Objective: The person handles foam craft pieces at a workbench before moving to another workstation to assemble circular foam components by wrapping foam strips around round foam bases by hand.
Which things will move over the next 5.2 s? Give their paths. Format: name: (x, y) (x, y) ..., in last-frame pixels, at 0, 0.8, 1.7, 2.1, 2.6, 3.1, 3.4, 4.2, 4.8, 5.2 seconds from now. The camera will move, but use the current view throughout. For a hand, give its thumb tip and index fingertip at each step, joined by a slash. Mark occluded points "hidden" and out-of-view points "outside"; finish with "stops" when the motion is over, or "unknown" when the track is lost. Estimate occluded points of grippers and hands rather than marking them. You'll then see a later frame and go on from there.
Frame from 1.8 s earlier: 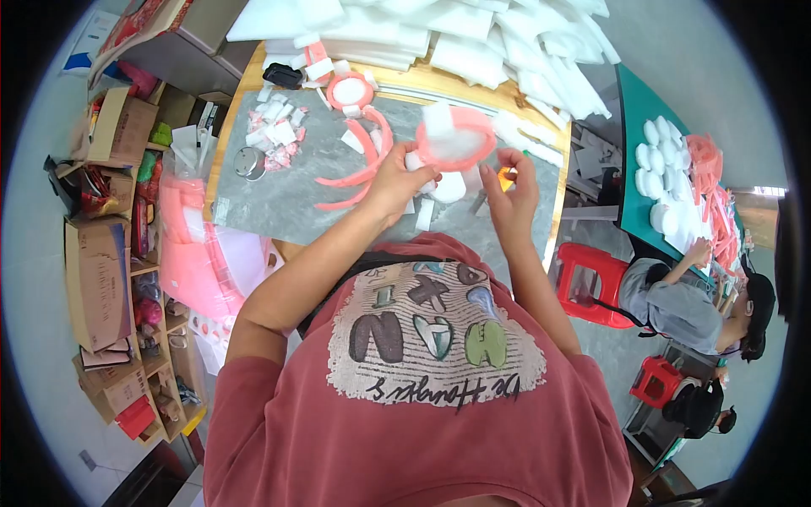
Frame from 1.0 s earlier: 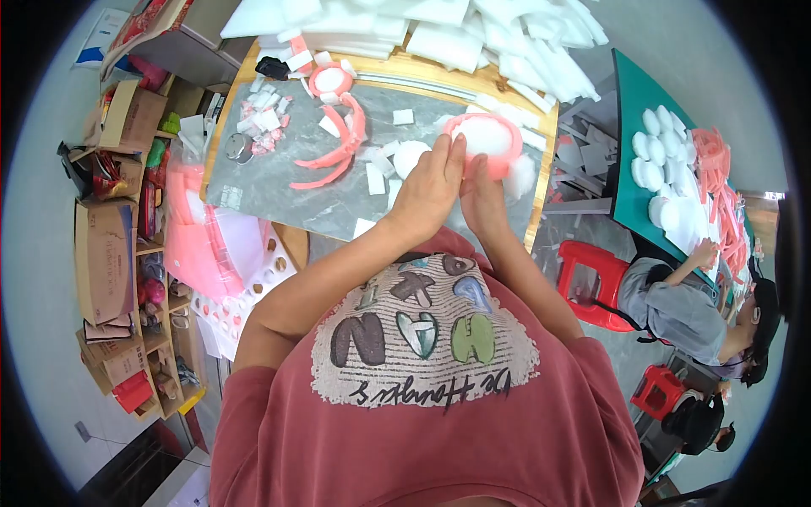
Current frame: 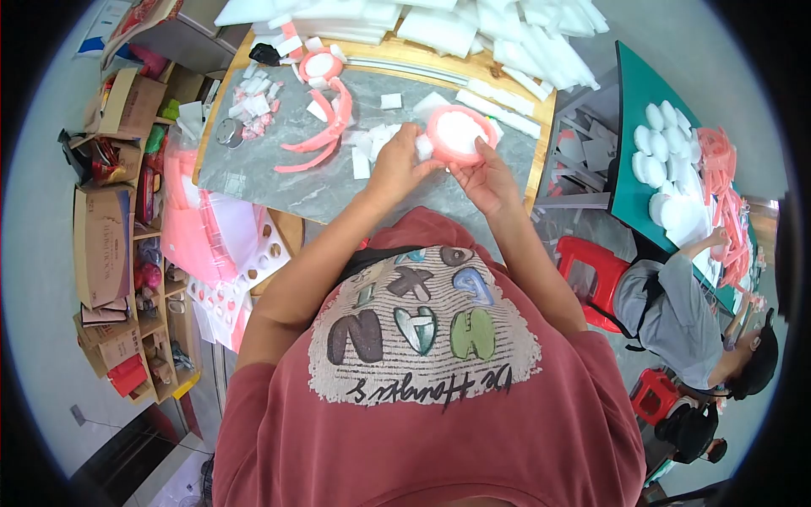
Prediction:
pink foam ring strip: (460, 136) (512, 118) (534, 152) (460, 173) (450, 168) (423, 181) (471, 168) (447, 159) (459, 160) (431, 147)
round white foam base: (459, 132) (510, 117) (535, 150) (457, 179) (441, 181) (420, 183) (471, 168) (447, 160) (432, 165) (414, 159)
white foam block: (431, 106) (468, 91) (461, 123) (458, 138) (418, 145) (384, 121) (295, 95) hidden hidden hidden
small white foam block: (423, 147) (394, 159) (352, 131) hidden hidden hidden hidden hidden hidden hidden
left hand: (443, 168)/(421, 132) (396, 182)/(403, 157) (358, 145)/(352, 124) (402, 181)/(394, 154) (430, 163)/(423, 143) (389, 120)/(363, 112) (306, 92)/(294, 91) (426, 162)/(418, 153) (439, 182)/(433, 154) (422, 159)/(413, 138)
right hand: (481, 139)/(467, 137) (531, 118)/(520, 120) (552, 144)/(539, 131) (471, 182)/(471, 153) (457, 184)/(457, 161) (440, 173)/(442, 166) (486, 171)/(483, 161) (458, 164)/(460, 146) (461, 153)/(452, 147) (473, 142)/(458, 142)

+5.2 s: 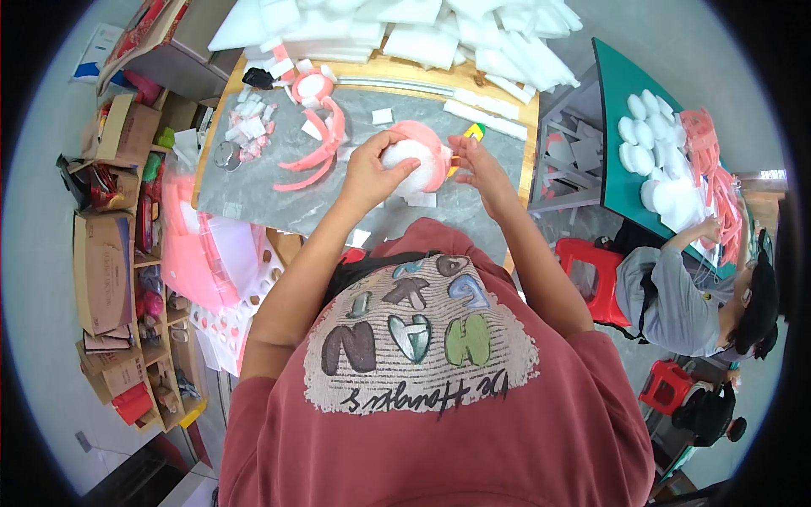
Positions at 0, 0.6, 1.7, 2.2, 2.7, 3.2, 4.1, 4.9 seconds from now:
pink foam ring strip: (423, 152) (396, 134) (403, 141) (366, 135) (356, 125) (336, 117) (353, 118) (336, 106)
round white foam base: (408, 165) (377, 158) (388, 153) stops
left hand: (416, 163)/(406, 145) (374, 148)/(371, 128) (345, 115)/(344, 96) (370, 118)/(371, 112) (358, 89)/(355, 99) (322, 62)/(328, 77) (310, 90)/(313, 70) (295, 94)/(304, 86)
right hand: (463, 144)/(449, 147) (415, 122)/(406, 122) (431, 107)/(431, 109) (384, 125)/(392, 112) (369, 91)/(383, 96) (364, 77)/(364, 78) (408, 107)/(416, 100) (404, 105)/(409, 101)

